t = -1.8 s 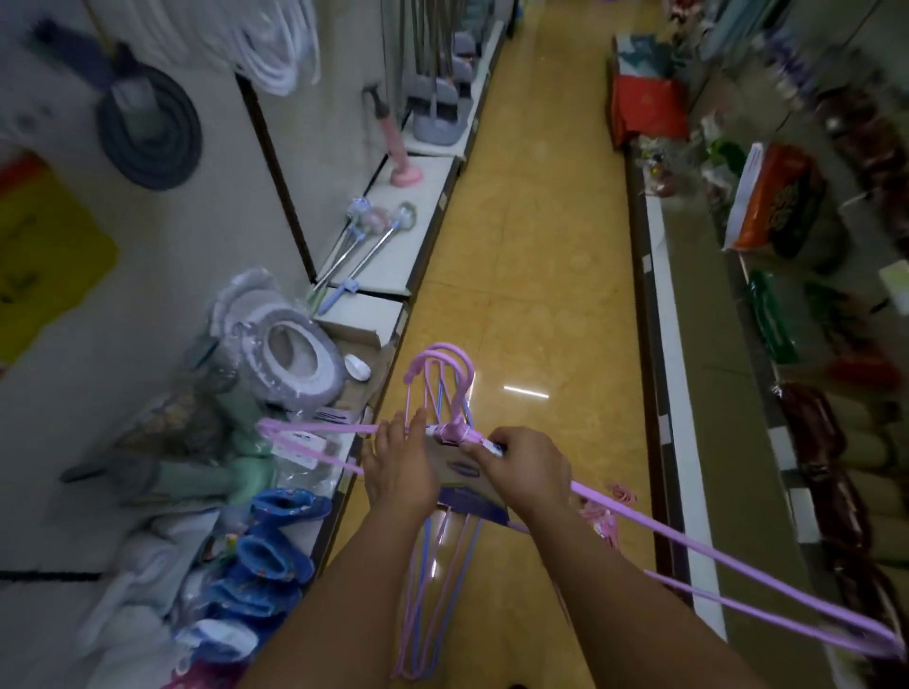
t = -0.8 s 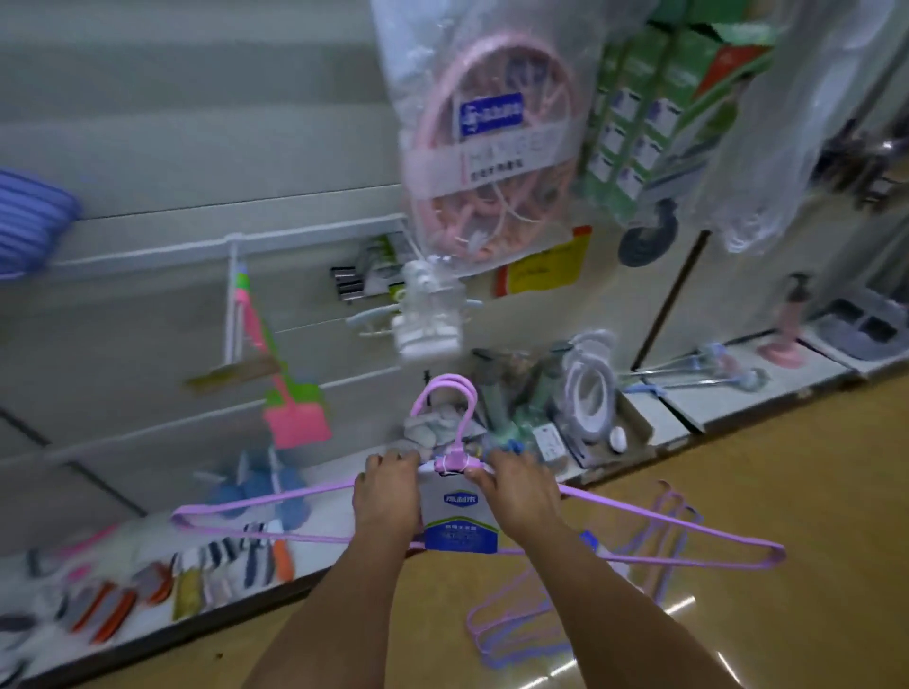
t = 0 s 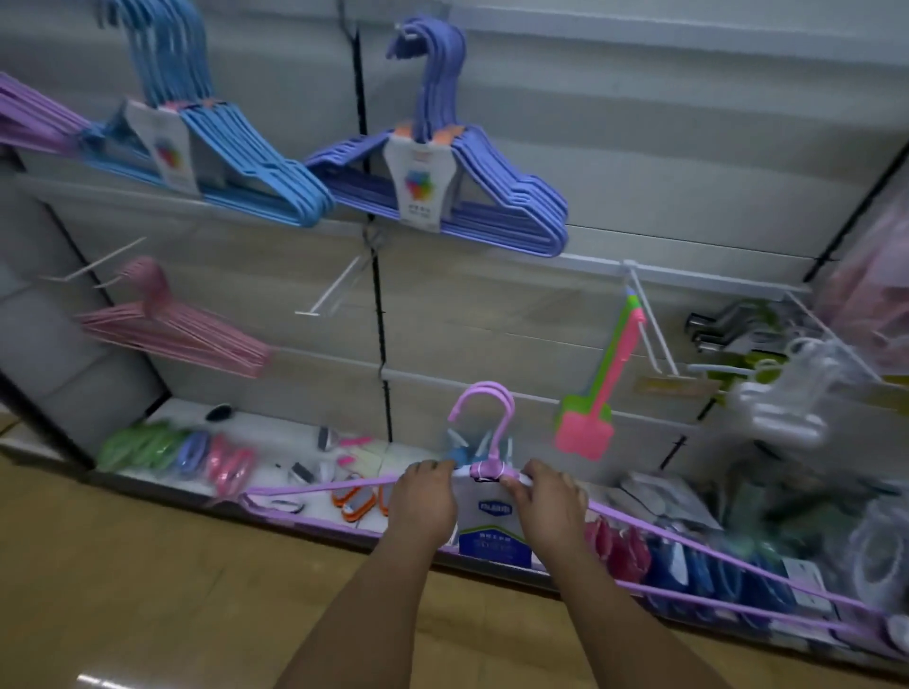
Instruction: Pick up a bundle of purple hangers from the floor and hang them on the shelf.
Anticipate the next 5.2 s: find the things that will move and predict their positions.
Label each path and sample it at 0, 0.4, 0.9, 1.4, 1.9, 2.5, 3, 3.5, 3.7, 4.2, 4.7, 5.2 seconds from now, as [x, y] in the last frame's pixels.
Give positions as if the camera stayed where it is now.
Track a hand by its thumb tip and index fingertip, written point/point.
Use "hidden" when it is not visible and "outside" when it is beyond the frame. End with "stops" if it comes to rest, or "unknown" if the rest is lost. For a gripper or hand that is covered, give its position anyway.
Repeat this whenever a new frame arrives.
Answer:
purple hanger bundle: [493, 514] [442, 446] [425, 401] [386, 369] [377, 347] [366, 336] [361, 340] [375, 325] [375, 318] [378, 312] stops
left hand: [440, 483]/[453, 454] [409, 434]/[404, 399] [401, 395]/[399, 364] [365, 363]/[373, 333] [352, 345]/[357, 317] [349, 314]/[356, 304] [337, 314]/[343, 309] [353, 302]/[359, 299] [354, 294]/[361, 293] [361, 295]/[364, 288] [341, 284]/[342, 290] [315, 327]/[320, 319]
right hand: [508, 467]/[521, 474] [451, 407]/[464, 416] [435, 369]/[448, 377] [397, 344]/[408, 354] [388, 323]/[395, 331] [382, 319]/[387, 329] [370, 316]/[380, 325] [392, 301]/[403, 313] [386, 290]/[402, 304] [397, 294]/[406, 299] [387, 296]/[406, 296] [382, 320]/[407, 319]

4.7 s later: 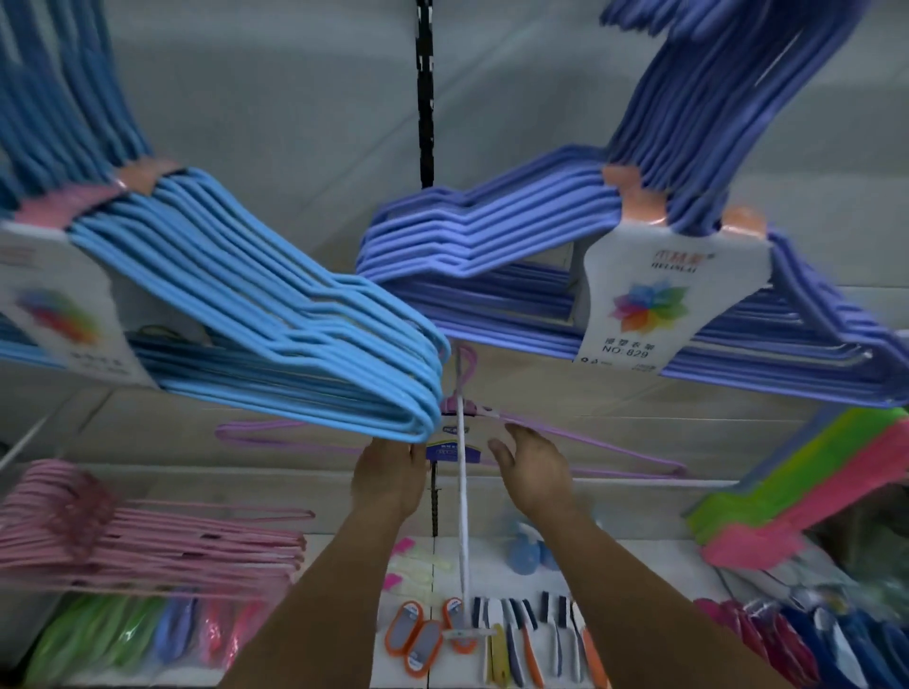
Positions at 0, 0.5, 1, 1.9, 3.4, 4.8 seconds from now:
left hand: [415, 431]/[408, 429] [407, 543]/[400, 507] outside/[562, 644] outside outside outside
right hand: [493, 437]/[509, 421] [544, 530]/[567, 501] outside unknown

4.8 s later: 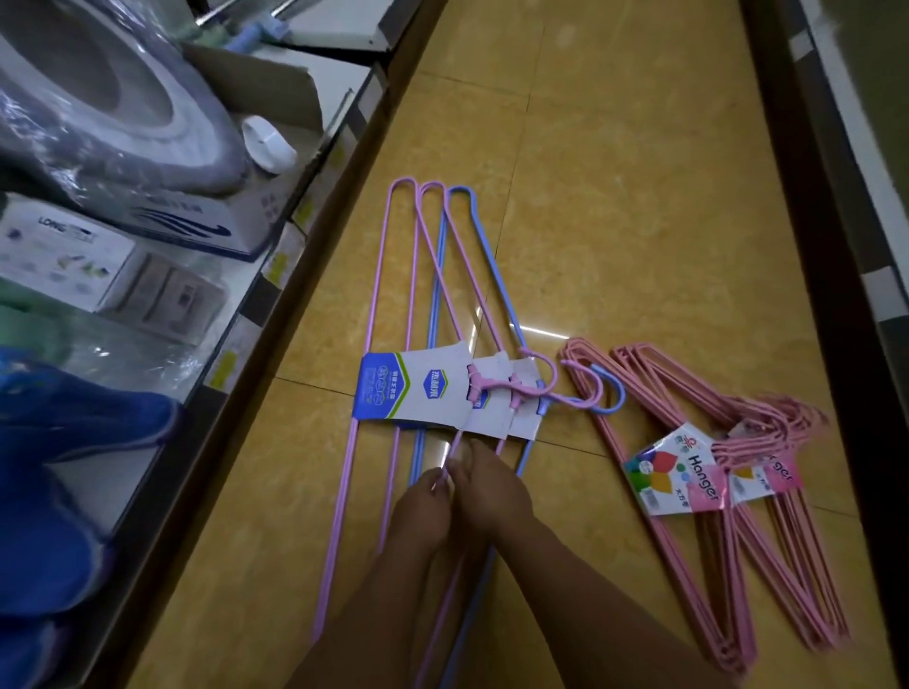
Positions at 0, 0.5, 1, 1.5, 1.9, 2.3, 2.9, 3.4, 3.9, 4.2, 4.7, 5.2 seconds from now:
purple hanger bundle: [429, 385] [417, 372] [461, 325] hidden hidden hidden hidden hidden hidden hidden hidden hidden
left hand: [443, 474]/[450, 471] [409, 450]/[424, 447] [361, 349]/[378, 275] unknown
right hand: [450, 453]/[458, 452] [417, 389]/[413, 391] [485, 279]/[520, 325] unknown

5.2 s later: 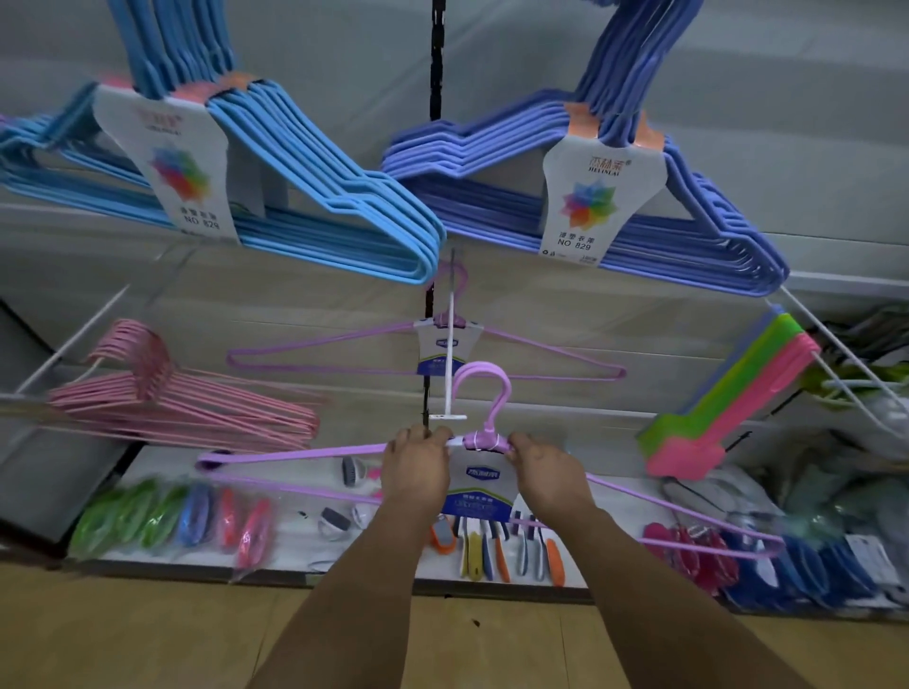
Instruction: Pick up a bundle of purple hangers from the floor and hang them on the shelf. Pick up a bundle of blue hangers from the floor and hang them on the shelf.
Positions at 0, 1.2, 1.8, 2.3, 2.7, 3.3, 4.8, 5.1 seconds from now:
purple hanger bundle: [481, 479] [451, 444] [457, 442] [452, 436] [452, 436] [452, 436] hidden hidden
left hand: [440, 440]/[446, 419] [413, 421]/[420, 406] [432, 417]/[433, 399] [479, 448]/[476, 427] [606, 508]/[583, 498] outside outside outside
right hand: [510, 444]/[508, 442] [488, 421]/[478, 411] [486, 409]/[486, 401] [557, 438]/[561, 435] [695, 551]/[705, 537] outside outside outside

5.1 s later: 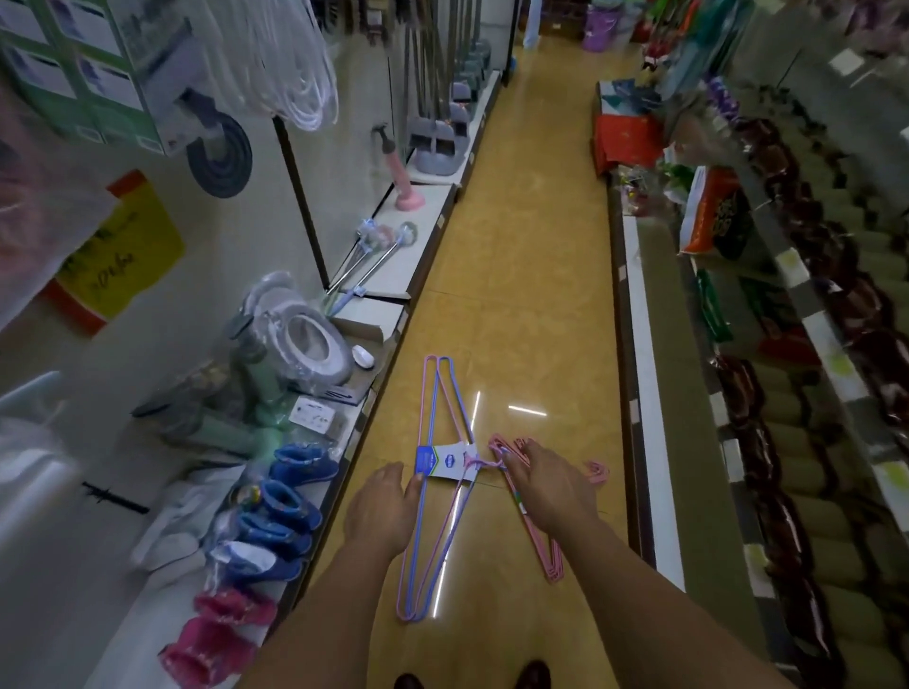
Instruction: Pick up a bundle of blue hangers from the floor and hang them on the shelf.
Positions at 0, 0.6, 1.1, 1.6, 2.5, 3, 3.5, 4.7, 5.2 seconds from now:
purple hanger bundle: [447, 460] [447, 460] [447, 460] [445, 462] [434, 445] [446, 421] [450, 372] [307, 537] outside
left hand: [416, 468]/[398, 457] [426, 443]/[412, 439] [418, 483]/[408, 479] [416, 507]/[407, 498] [408, 480]/[399, 469] [412, 445]/[408, 427] [402, 375]/[394, 330] [239, 566]/[234, 562] outside
right hand: [507, 447]/[519, 441] [477, 417]/[485, 424] [456, 463]/[463, 462] [451, 481]/[453, 488] [436, 450]/[430, 456] [455, 422]/[451, 442] [470, 363]/[478, 391] [297, 489]/[287, 470] outside

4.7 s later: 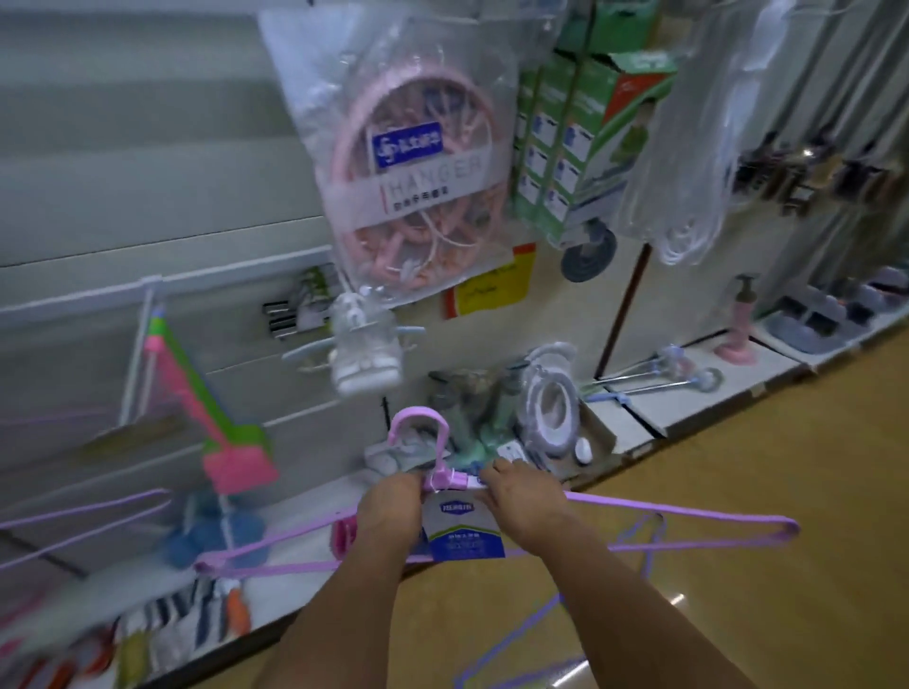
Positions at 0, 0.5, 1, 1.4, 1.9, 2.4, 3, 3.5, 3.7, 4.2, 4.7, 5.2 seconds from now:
purple hanger bundle: [459, 517] [231, 625] outside outside outside outside outside outside outside outside stops
left hand: [420, 494]/[419, 490] [161, 612]/[182, 598] outside outside outside outside outside outside outside outside outside outside
right hand: [477, 482]/[481, 468] [236, 588]/[248, 562] outside outside outside outside outside outside outside outside outside outside

